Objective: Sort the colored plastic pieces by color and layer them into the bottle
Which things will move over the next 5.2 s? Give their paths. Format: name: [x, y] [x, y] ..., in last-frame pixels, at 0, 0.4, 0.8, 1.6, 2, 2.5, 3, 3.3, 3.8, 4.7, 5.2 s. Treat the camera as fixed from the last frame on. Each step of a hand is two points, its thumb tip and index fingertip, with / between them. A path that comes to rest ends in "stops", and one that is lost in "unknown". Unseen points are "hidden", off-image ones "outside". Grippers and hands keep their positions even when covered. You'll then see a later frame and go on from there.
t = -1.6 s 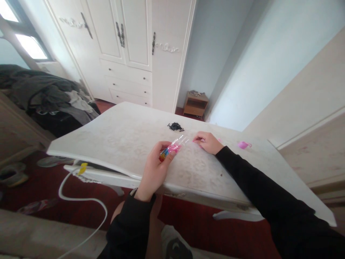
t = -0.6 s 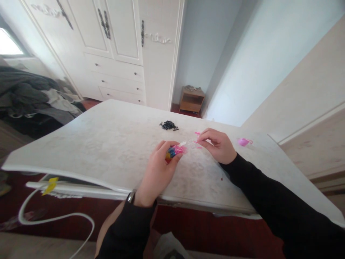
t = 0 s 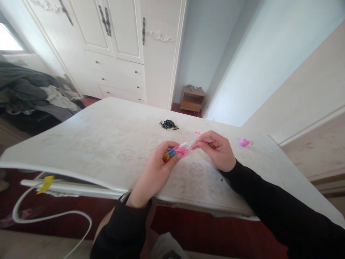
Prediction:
small clear bottle with colored layers: [177, 151] [178, 151] [178, 147] [177, 145] [177, 145] [175, 145] [179, 151] [181, 153] [182, 153] [182, 153] [185, 152]
second pinch of pink plastic pieces: [197, 132] [197, 132] [197, 132] [198, 135] [198, 146] [199, 143] [198, 142] [197, 146] [197, 146] hidden hidden
left hand: [181, 154]/[181, 149] [180, 153]/[180, 149] [177, 150]/[177, 146] [179, 153]/[177, 142] [179, 153]/[177, 143] [177, 151]/[177, 140] [183, 155]/[184, 143] [184, 157]/[186, 145] [183, 156]/[186, 145] [183, 157]/[187, 147] [184, 158]/[188, 147]
right hand: [197, 143]/[198, 143] [198, 144]/[202, 142] [211, 130]/[209, 132] [197, 135]/[196, 136] [197, 147]/[198, 148] [200, 144]/[199, 145] [201, 143]/[201, 145] [199, 145]/[200, 147] [204, 143]/[202, 143] [203, 148]/[194, 151] [205, 151]/[190, 154]

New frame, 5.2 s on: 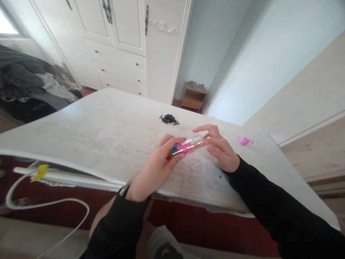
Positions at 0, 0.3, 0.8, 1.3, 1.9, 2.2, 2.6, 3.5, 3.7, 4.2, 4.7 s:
small clear bottle with colored layers: [185, 147] [184, 147] [181, 143] [181, 143] [180, 144] [181, 146] [183, 150] [186, 152] [188, 152] [180, 143] [144, 130]
small pink plastic piece: hidden hidden [210, 136] [211, 135] [213, 130] [210, 139] [203, 143] hidden hidden hidden hidden
left hand: [184, 152]/[188, 142] [183, 151]/[187, 141] [180, 151]/[181, 137] [181, 152]/[181, 137] [181, 151]/[183, 137] [182, 153]/[185, 138] [184, 154]/[189, 141] [186, 157]/[191, 144] [189, 158]/[195, 147] [181, 149]/[181, 136] [150, 134]/[140, 125]
right hand: [206, 147]/[190, 149] [217, 138]/[203, 138] [214, 137]/[218, 136] [212, 137]/[212, 134] [211, 128]/[214, 128] [209, 139]/[214, 139] [204, 145]/[205, 146] [204, 158]/[190, 152] [199, 165]/[185, 156] [217, 135]/[206, 133] [176, 127]/[176, 118]

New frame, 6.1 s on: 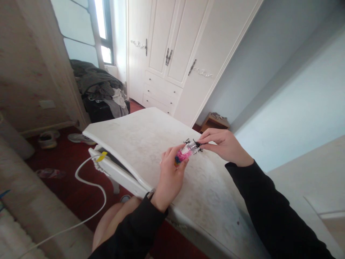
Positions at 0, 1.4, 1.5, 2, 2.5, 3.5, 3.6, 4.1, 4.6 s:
first pinch of black plastic pieces: [197, 145] [192, 147] [191, 147] [191, 148] hidden hidden hidden hidden hidden
right hand: [199, 147]/[196, 146] [198, 141]/[197, 139] [198, 141]/[195, 141] [201, 138]/[198, 146] [192, 151]/[190, 161] [197, 143]/[190, 156] [202, 138]/[193, 150] [201, 151]/[199, 145] [199, 148]/[201, 148]

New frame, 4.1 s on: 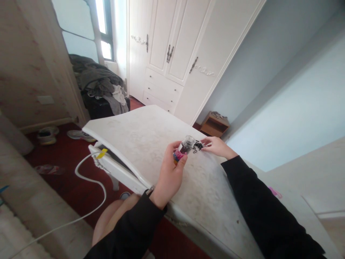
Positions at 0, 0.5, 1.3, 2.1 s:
small clear bottle with colored layers: [183, 150] [184, 149] [188, 153] [189, 155]
left hand: [186, 154]/[182, 145] [186, 155]/[183, 145] [189, 159]/[191, 146] [190, 161]/[193, 148]
right hand: [201, 149]/[199, 144] [200, 146]/[201, 146] [202, 146]/[201, 150] [201, 149]/[198, 155]

